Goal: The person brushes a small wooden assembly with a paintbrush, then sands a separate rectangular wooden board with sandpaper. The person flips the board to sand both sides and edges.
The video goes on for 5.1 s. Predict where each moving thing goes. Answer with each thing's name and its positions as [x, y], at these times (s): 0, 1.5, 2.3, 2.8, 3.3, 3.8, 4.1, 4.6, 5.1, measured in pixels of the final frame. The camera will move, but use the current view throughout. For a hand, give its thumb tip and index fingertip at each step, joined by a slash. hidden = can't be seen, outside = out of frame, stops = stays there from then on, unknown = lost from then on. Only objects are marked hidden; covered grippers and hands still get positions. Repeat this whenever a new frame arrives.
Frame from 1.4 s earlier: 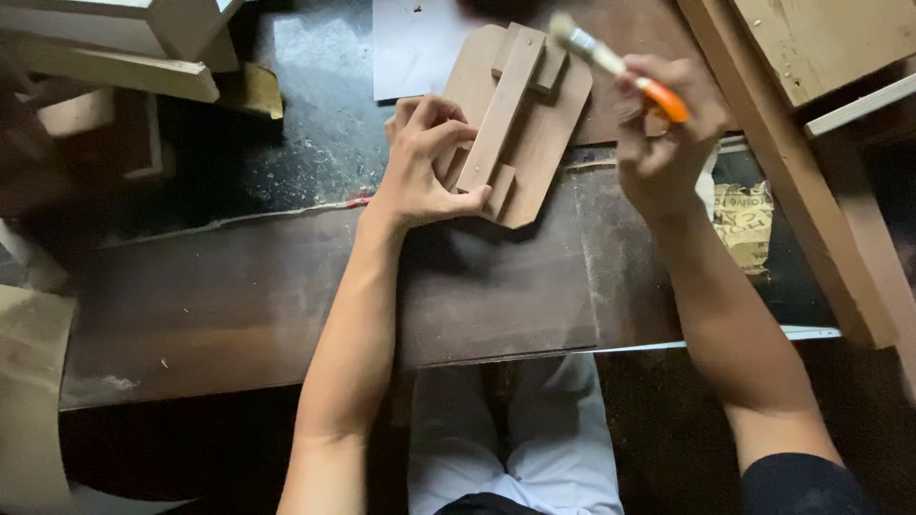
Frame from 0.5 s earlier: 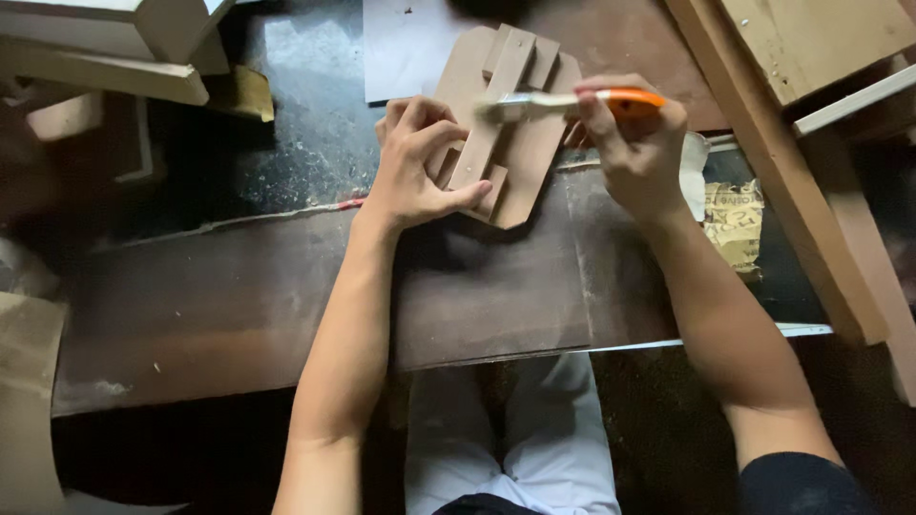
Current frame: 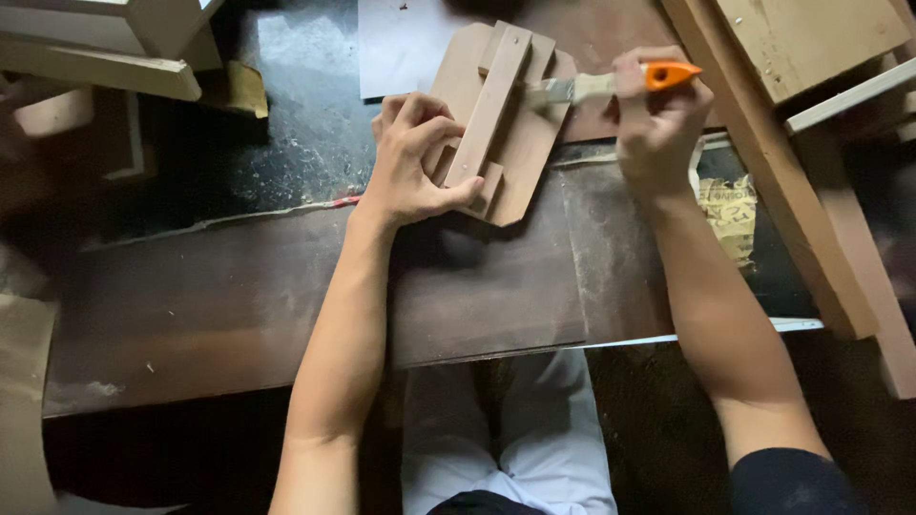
paintbrush with orange-tipped handle: [607, 86] [635, 78] [599, 124] [631, 86] [640, 58] [627, 92] [600, 119] [624, 67] [616, 67]
left hand: [474, 187]/[459, 139] [472, 190]/[459, 144] [476, 190]/[458, 120] [475, 190]/[458, 104] [475, 192]/[460, 108] stops
right hand: [620, 66]/[612, 76] [665, 63]/[652, 68] [622, 89]/[606, 100] [645, 87]/[641, 88] [651, 62]/[645, 59] [641, 79]/[632, 88] [617, 93]/[606, 107] [631, 56]/[613, 67] [632, 70]/[621, 74]

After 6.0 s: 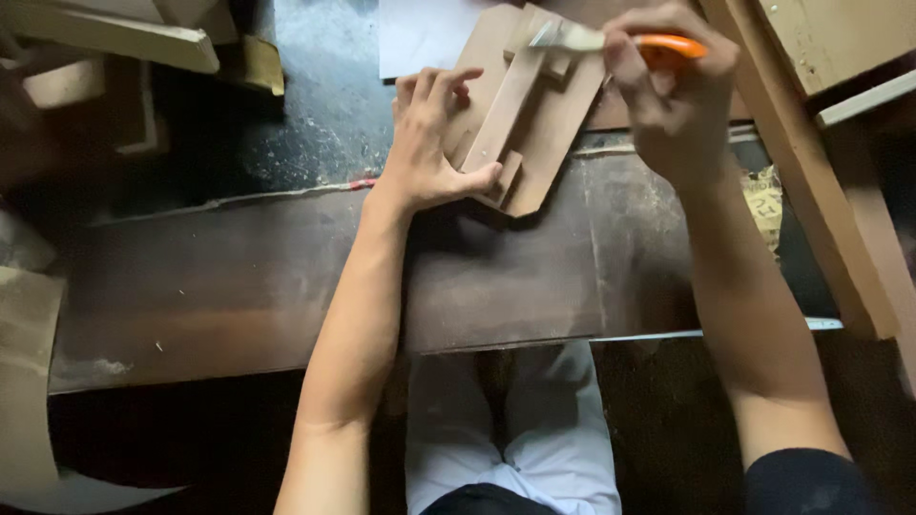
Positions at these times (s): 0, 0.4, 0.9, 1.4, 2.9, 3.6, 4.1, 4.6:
octagonal wooden lid with handle: [521, 109] [523, 104] [518, 103] [517, 104] [469, 119] [486, 132] [489, 127] [492, 128]
paintbrush with orange-tipped handle: [607, 42] [618, 27] [587, 64] [605, 71] [699, 68] [606, 111] [659, 94] [633, 107]
left hand: [496, 168]/[478, 73] [495, 170]/[480, 75] [509, 200]/[481, 59] [511, 204]/[482, 59] [479, 101]/[429, 128] [449, 96]/[442, 123] [432, 85]/[442, 125] [420, 85]/[439, 135]
right hand: [617, 40]/[612, 39] [632, 36]/[621, 43] [584, 67]/[586, 72] [613, 80]/[612, 77] [711, 84]/[713, 73] [627, 105]/[616, 104] [671, 87]/[656, 97] [656, 100]/[637, 107]

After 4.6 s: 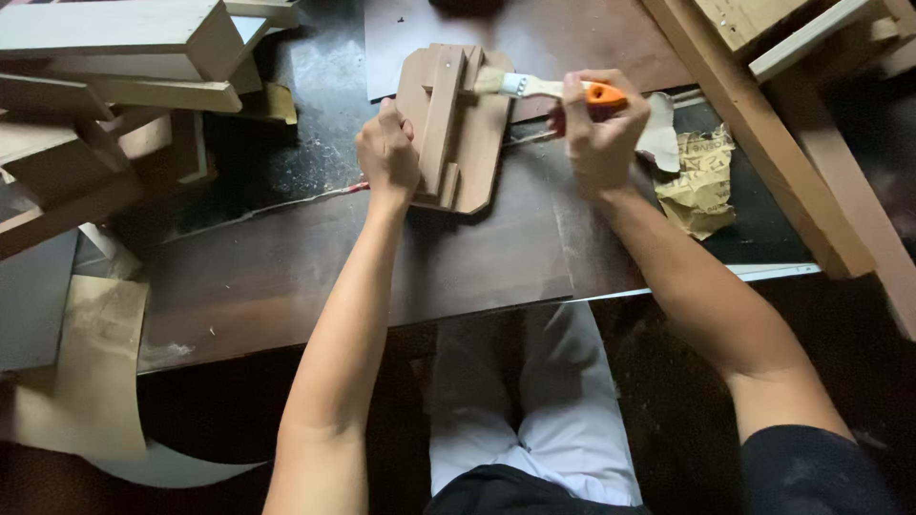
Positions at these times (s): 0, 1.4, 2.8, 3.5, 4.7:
paintbrush with orange-tipped handle: [550, 89] [549, 69] [539, 80] [517, 93] [566, 31]
left hand: [381, 100]/[408, 141] [416, 84]/[407, 95] [420, 85]/[421, 115] [414, 85]/[429, 94] [416, 82]/[426, 97]
right hand: [564, 79]/[555, 88] [562, 66]/[557, 68] [540, 95]/[535, 98] [529, 95]/[523, 96] [580, 27]/[575, 25]

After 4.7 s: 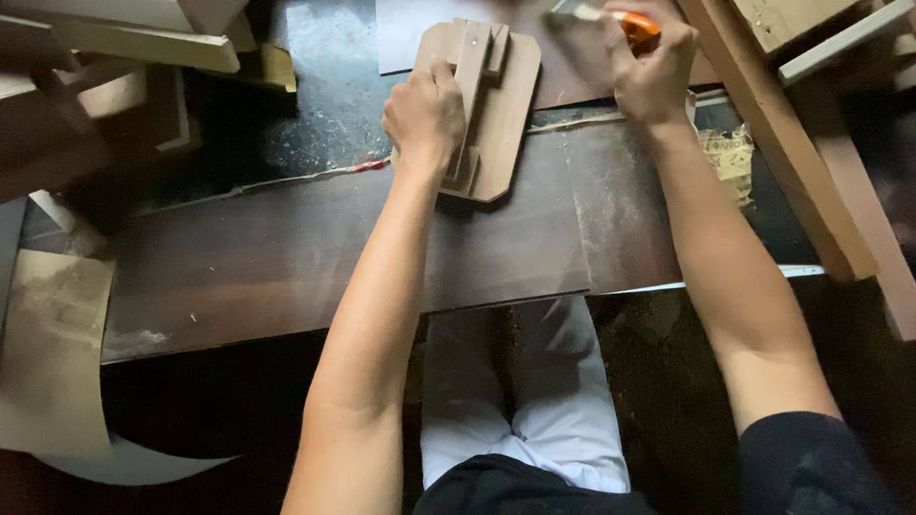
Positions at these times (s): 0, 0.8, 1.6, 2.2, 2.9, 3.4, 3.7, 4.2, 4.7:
octagonal wooden lid with handle: [471, 110] [469, 111] [461, 136] [430, 171] [415, 124] [480, 174] [494, 193] [504, 183] [505, 182]
paintbrush with orange-tipped handle: [601, 19] [576, 99] [618, 136] [648, 129] [697, 95] [639, 109] [561, 111] [538, 81] [541, 74]
left hand: [436, 62]/[441, 79] [433, 62]/[441, 76] [465, 82]/[441, 105] [463, 138]/[407, 150] [449, 131]/[404, 134] [500, 152]/[456, 156] [487, 182]/[464, 176] [449, 181]/[462, 183] [444, 180]/[461, 183]
right hand: [618, 15]/[610, 13] [578, 114]/[580, 108] [627, 147]/[632, 126] [668, 114]/[656, 112] [721, 86]/[705, 82] [666, 99]/[653, 90] [571, 102]/[564, 102] [529, 85]/[528, 97] [541, 65]/[542, 84]

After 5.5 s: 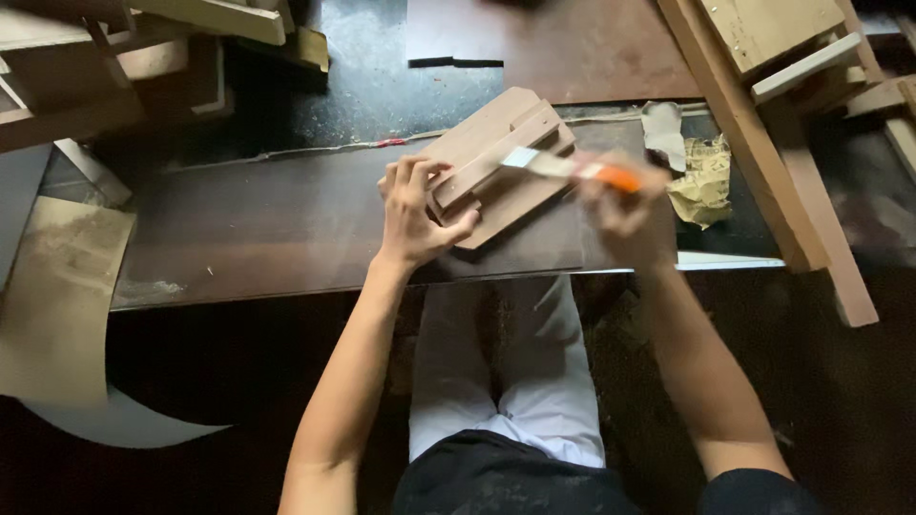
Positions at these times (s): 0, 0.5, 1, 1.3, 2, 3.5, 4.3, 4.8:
paintbrush with orange-tipped handle: [561, 167] [558, 174] [608, 132] [600, 158] [574, 209] [545, 178] [550, 177] [578, 163]
left hand: [469, 215]/[442, 169] [476, 225]/[439, 152] [472, 214]/[443, 156] [473, 211]/[447, 169] [472, 205]/[445, 168] [469, 189]/[444, 150] stops
right hand: [585, 164]/[577, 154] [556, 180]/[548, 177] [601, 150]/[601, 141] [618, 161]/[603, 158] [578, 234]/[579, 214] [544, 196]/[541, 182] [565, 188]/[555, 171] [598, 169]/[598, 171]

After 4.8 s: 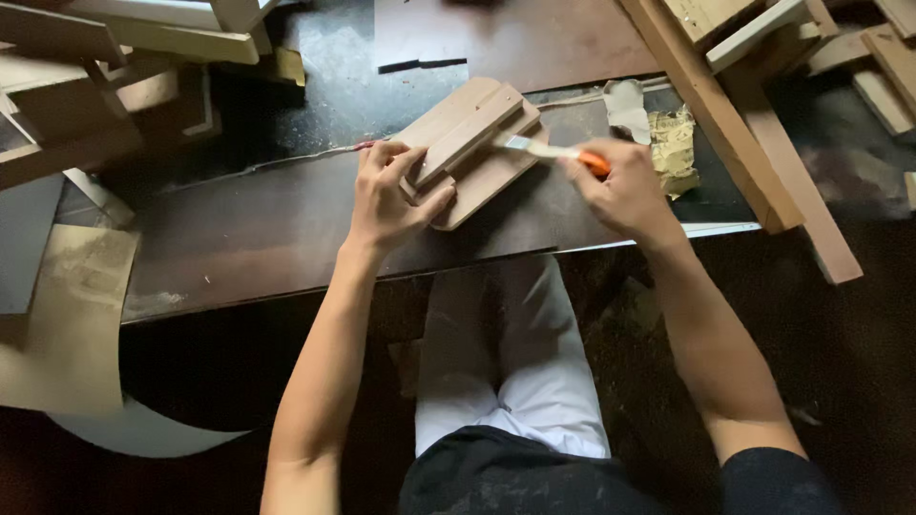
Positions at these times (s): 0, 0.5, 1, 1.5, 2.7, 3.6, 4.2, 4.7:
octagonal wooden lid with handle: [467, 152] [444, 131] [447, 132] [440, 133] [436, 138] stops
paintbrush with orange-tipped handle: [550, 150] [558, 131] [563, 130] [494, 203] [513, 132] [473, 125] [506, 116] [554, 149]
left hand: [448, 190]/[422, 149] [364, 127]/[408, 135] [381, 151]/[401, 139] [360, 156]/[395, 141] [353, 166]/[390, 153] [343, 174]/[383, 151] [385, 179]/[390, 163] [379, 178]/[390, 159]
right hand: [568, 154]/[571, 157] [586, 145]/[582, 139] [568, 157]/[567, 148] [523, 206]/[518, 190] [526, 170]/[516, 154] [486, 159]/[479, 163] [510, 163]/[504, 169] [551, 195]/[559, 215]

